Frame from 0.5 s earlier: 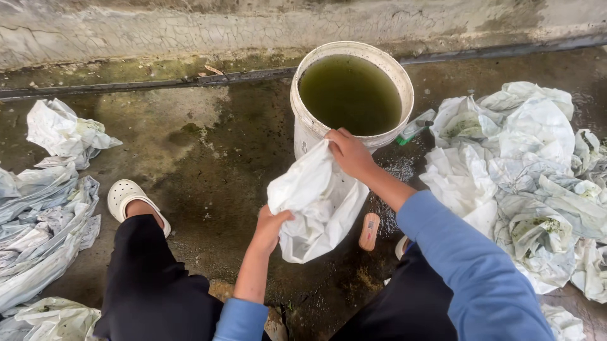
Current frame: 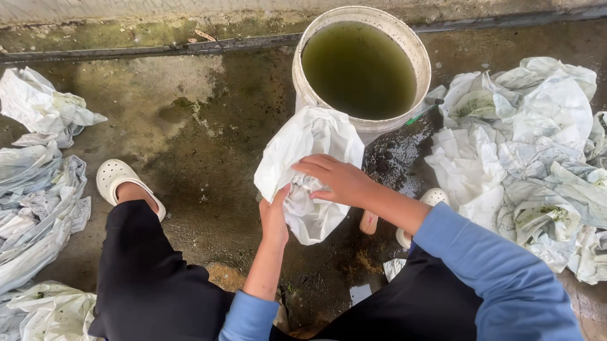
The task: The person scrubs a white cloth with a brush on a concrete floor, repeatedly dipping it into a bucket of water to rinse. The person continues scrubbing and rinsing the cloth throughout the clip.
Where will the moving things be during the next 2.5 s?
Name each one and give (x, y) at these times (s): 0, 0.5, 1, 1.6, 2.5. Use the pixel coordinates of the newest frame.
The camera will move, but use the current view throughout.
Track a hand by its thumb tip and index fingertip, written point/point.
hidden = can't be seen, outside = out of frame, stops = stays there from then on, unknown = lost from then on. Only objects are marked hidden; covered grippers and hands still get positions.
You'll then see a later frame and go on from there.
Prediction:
white cloth: (308, 173) (302, 177) (279, 173) (285, 184) (314, 190)
left hand: (291, 184)/(284, 179) (279, 187)/(290, 175) (281, 184)/(279, 172) (257, 182)/(257, 182) (282, 210)/(273, 199)
right hand: (311, 195)/(295, 169) (310, 206)/(305, 158) (304, 179)/(304, 172) (312, 168)/(312, 167) (336, 151)/(336, 152)

